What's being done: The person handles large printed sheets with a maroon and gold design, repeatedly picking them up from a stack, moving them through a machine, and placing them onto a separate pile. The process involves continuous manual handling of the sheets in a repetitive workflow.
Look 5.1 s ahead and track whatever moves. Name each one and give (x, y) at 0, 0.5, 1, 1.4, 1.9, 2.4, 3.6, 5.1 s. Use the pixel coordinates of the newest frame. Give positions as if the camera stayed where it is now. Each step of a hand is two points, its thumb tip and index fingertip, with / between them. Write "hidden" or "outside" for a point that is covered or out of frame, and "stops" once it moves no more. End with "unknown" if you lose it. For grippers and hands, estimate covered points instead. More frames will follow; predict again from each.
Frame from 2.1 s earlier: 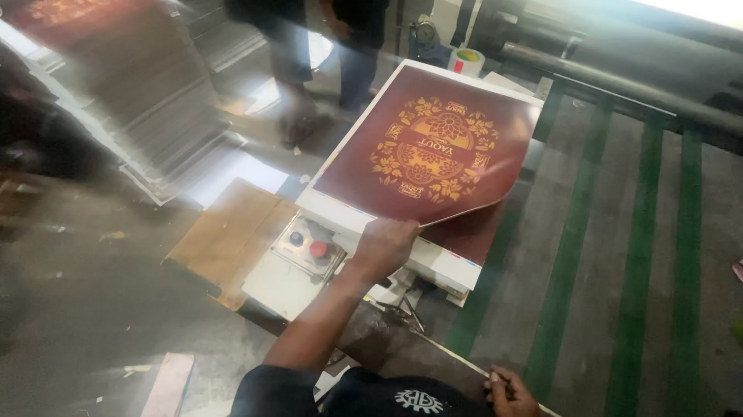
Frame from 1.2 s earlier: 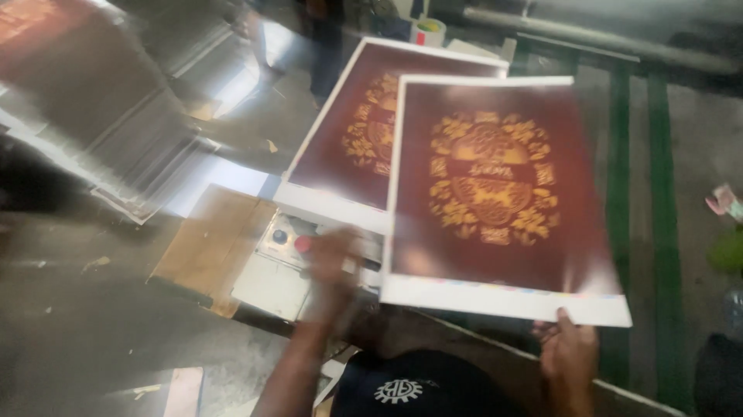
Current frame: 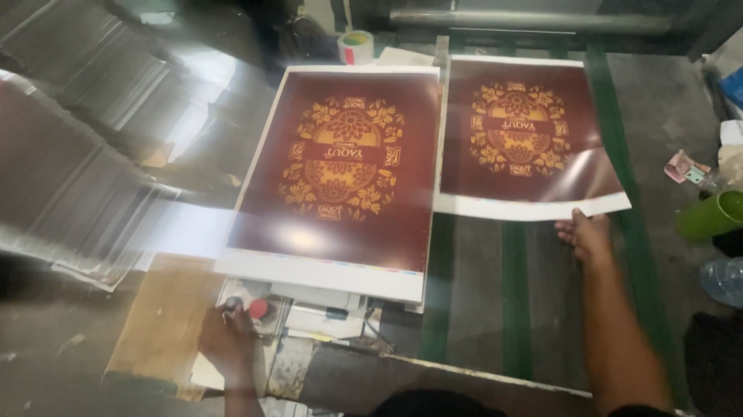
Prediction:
maroon and gold printed sheet: (519, 131) (511, 92) (530, 153) stops
left hand: (239, 307)/(229, 310) (238, 306)/(225, 306) (245, 304)/(226, 302) (242, 307)/(226, 304) (246, 312)/(223, 309) (243, 304)/(218, 305) (241, 296)/(227, 293) (224, 317)/(214, 320)
right hand: (574, 208)/(572, 208) (567, 161)/(559, 165) (559, 253)/(563, 242) (515, 365)/(518, 352) (518, 371)/(522, 359) outside outside (452, 414)/(448, 405)

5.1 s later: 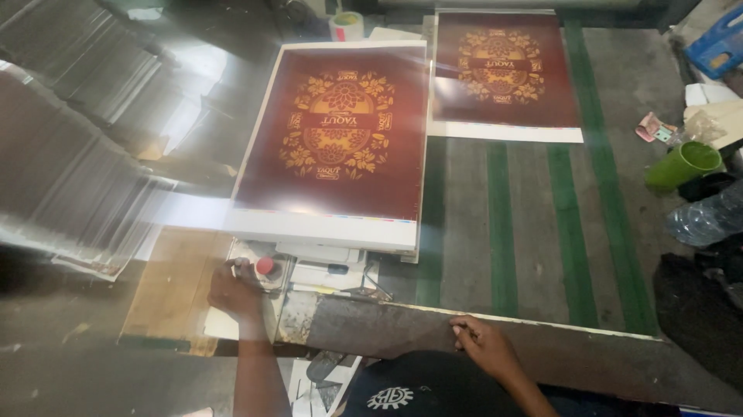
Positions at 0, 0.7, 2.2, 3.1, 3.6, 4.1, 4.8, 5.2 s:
maroon and gold printed sheet: (337, 125) (337, 125) (337, 125) (334, 128) (384, 163) (485, 189) (502, 226) (499, 202)
left hand: (245, 261)/(237, 266) (244, 259)/(228, 266) (240, 253)/(222, 260) (342, 214)/(339, 212) (420, 286)/(418, 268) (222, 259)/(221, 263) (236, 264)/(228, 267) (230, 267)/(217, 273)
right hand: (455, 329)/(452, 324) (454, 330)/(449, 324) (462, 341)/(448, 334) (462, 331)/(450, 318) (474, 280)/(468, 275) (577, 319)/(580, 312) (591, 359)/(593, 348) (575, 322)/(574, 321)

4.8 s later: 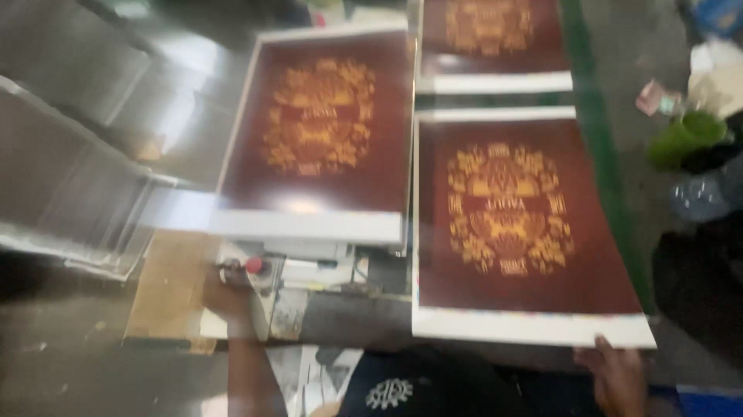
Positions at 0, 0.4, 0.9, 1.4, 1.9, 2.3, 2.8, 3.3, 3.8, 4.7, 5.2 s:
maroon and gold printed sheet: (507, 208) (503, 184) (505, 180) (482, 157) stops
left hand: (238, 260)/(230, 264) (232, 264)/(220, 270) (401, 185)/(404, 176) (198, 259)/(204, 265) (229, 266)/(219, 272) (231, 265)/(219, 270) (224, 262)/(219, 267) (225, 262)/(216, 271) (228, 258)/(222, 263) (228, 258)/(221, 265) (224, 259)/(212, 268)
right hand: (599, 339)/(602, 328) (583, 303)/(582, 302) (438, 187)/(446, 205) (574, 182)/(577, 195) (498, 312)/(501, 330) (495, 317)/(499, 336) (475, 312)/(483, 326) (489, 307)/(492, 326) (495, 285)/(498, 280) (465, 298)/(468, 293) (465, 298)/(468, 293)

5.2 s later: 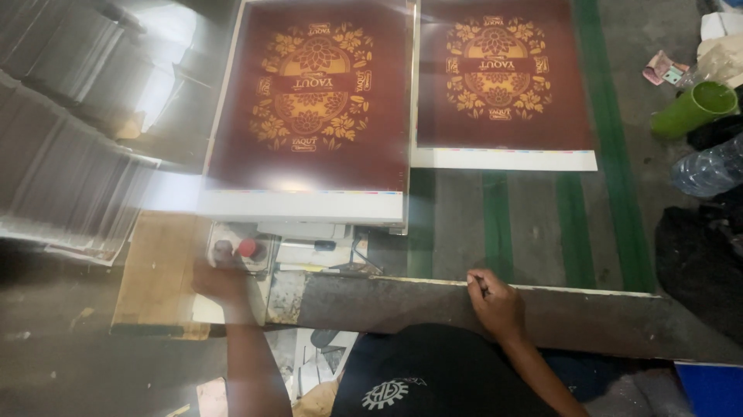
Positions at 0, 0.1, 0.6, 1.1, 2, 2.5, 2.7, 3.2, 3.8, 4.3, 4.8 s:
maroon and gold printed sheet: (312, 87) (312, 87) (312, 87) (310, 81) (494, 145) (522, 185) (511, 167) (499, 122) (458, 35) stops
maroon and gold printed sheet: hidden hidden hidden (380, 168) (380, 168) (315, 86) (316, 83) (310, 92) (363, 128) (472, 146) (528, 171)
left hand: (223, 243)/(212, 252) (229, 244)/(202, 254) (349, 222)/(325, 184) (317, 189)/(319, 179) (356, 220)/(333, 184) (340, 222)/(319, 201) (320, 199)/(322, 197) (324, 225)/(318, 221) (437, 284)/(431, 255) (216, 242)/(217, 249) (221, 245)/(220, 252)
right hand: (470, 279)/(473, 273) (470, 278)/(473, 273) (476, 285)/(473, 282) (457, 287)/(451, 280) (585, 288)/(587, 283) (613, 318)/(616, 310) (589, 295)/(589, 285) (572, 229)/(570, 226) (455, 253)/(446, 244) (564, 280)/(565, 273) (602, 314)/(607, 309)

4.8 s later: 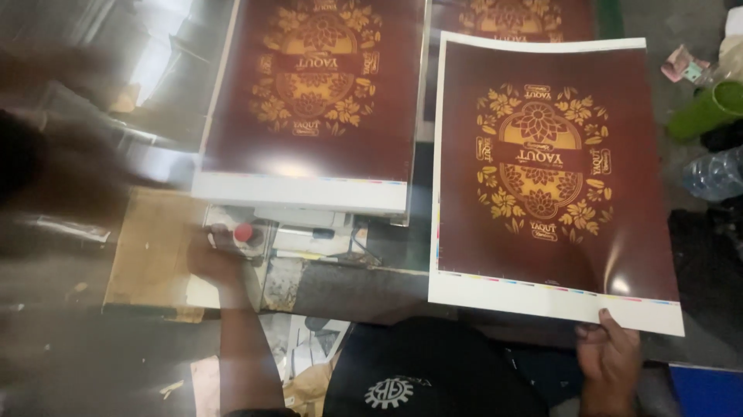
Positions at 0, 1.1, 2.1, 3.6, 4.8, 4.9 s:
maroon and gold printed sheet: (541, 161) (531, 179) outside stops
maroon and gold printed sheet: (316, 67) (316, 67) (316, 67) (551, 146) (512, 99) (512, 99)
maroon and gold printed sheet: hidden hidden hidden (316, 64) (306, 64) (296, 56)
left hand: (219, 224)/(218, 230) (218, 221)/(219, 226) (341, 211)/(328, 182) (346, 206)/(336, 170) (281, 169)/(285, 159) (294, 182)/(297, 164)
right hand: (604, 310)/(609, 306) (604, 315)/(611, 312) (563, 252)/(565, 238) (625, 301)/(629, 298) (576, 241)/(570, 231) (556, 253)/(552, 245)

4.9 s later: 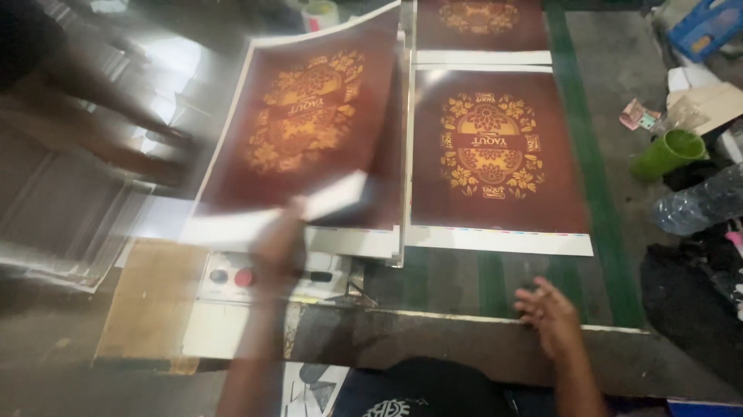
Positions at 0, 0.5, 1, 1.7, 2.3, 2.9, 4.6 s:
maroon and gold printed sheet: (306, 112) (374, 167) (510, 187) (512, 213) (504, 158) stops
maroon and gold printed sheet: (381, 197) (381, 197) (381, 197) (328, 129) (312, 132) (390, 161) (515, 217)
left hand: (298, 219)/(301, 204) (441, 298)/(436, 270) (341, 246)/(327, 206) (327, 257)/(326, 236) (298, 228)/(302, 213) (423, 313)/(422, 294) unknown
right hand: (541, 288)/(538, 280) (476, 279)/(470, 270) (595, 333)/(597, 328) (596, 358)/(596, 352) (564, 289)/(557, 283) (491, 283)/(488, 270) (621, 298)/(625, 291)

